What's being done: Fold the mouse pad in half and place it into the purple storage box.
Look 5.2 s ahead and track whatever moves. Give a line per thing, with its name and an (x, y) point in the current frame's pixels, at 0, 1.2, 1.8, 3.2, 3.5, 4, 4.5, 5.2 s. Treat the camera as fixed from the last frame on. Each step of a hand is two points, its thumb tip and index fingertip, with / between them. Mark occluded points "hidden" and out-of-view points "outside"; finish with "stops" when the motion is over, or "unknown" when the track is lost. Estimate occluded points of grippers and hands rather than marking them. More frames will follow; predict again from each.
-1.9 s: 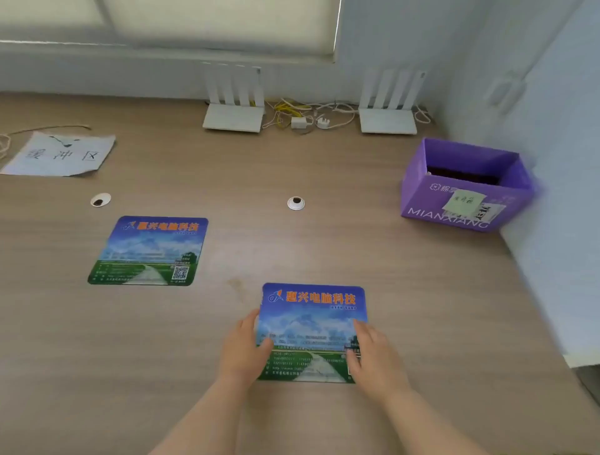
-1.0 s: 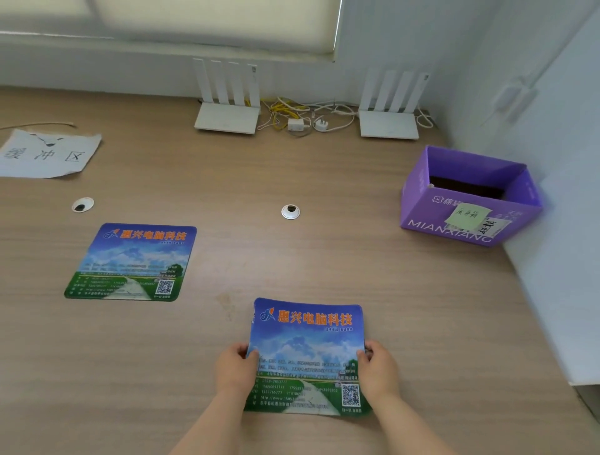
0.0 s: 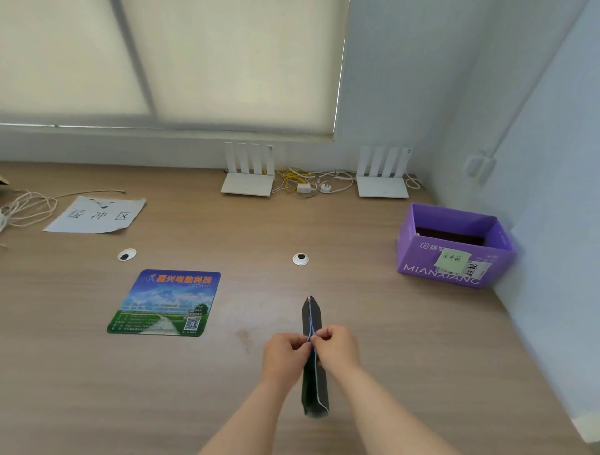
blue and green printed mouse pad: (314, 361) (315, 336) (319, 324) (445, 308) (470, 300) (477, 260) (478, 215) (456, 235)
left hand: (308, 346)/(316, 359) (307, 316)/(308, 321) (292, 308)/(290, 312) (412, 290)/(410, 294) (441, 280)/(438, 283) (448, 237)/(447, 239) (453, 197)/(451, 198) (429, 216)/(433, 218)
right hand: (312, 341)/(310, 346) (334, 308)/(330, 310) (347, 301)/(345, 301) (492, 295)/(487, 293) (517, 291)/(510, 281) (531, 248)/(521, 251) (524, 204)/(516, 205) (497, 224)/(489, 225)

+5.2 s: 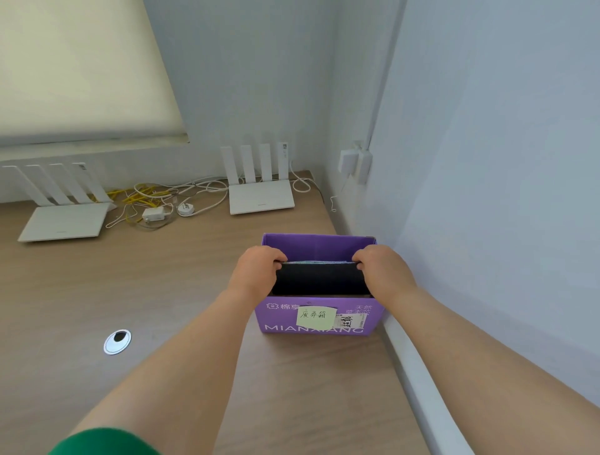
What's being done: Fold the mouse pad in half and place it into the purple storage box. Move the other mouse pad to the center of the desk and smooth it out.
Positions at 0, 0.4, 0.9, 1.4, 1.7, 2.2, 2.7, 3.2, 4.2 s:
blue and green printed mouse pad: (319, 279) (316, 282) (302, 288) stops
left hand: (273, 260)/(283, 259) (272, 271)/(275, 258) (215, 326)/(214, 293) outside outside outside outside outside outside
right hand: (362, 262)/(355, 262) (358, 267)/(356, 259) (302, 309)/(304, 284) outside/(79, 417) outside outside outside outside outside

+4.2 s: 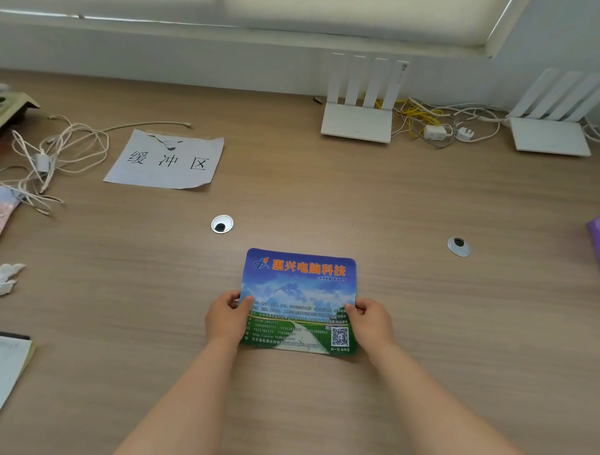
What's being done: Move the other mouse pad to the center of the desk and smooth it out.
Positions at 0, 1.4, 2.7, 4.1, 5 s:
blue and green printed mouse pad: (299, 301) (376, 294) (565, 428) (510, 442) (505, 440)
left hand: (250, 297)/(248, 297) (289, 289)/(293, 295) (501, 430)/(504, 441) (478, 443)/(471, 408) (517, 446)/(493, 379)
right hand: (347, 305)/(346, 313) (480, 307)/(479, 324) outside outside/(565, 411) (541, 440)/(526, 381)

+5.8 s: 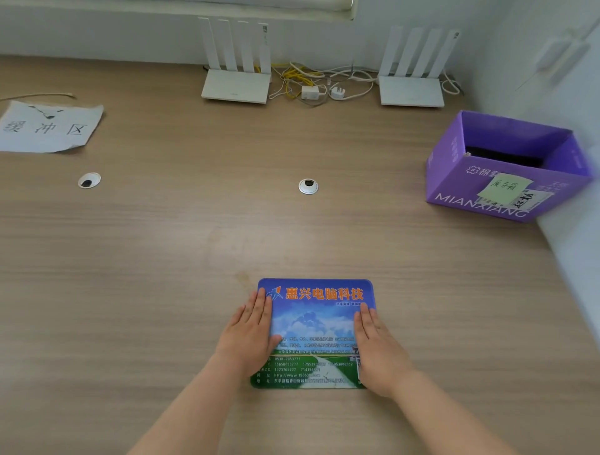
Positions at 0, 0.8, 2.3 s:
left hand: (281, 333)/(268, 294) (283, 391)/(258, 366) (287, 307)/(274, 279)
right hand: (364, 353)/(360, 309) (374, 390)/(368, 336) (356, 312)/(362, 280)

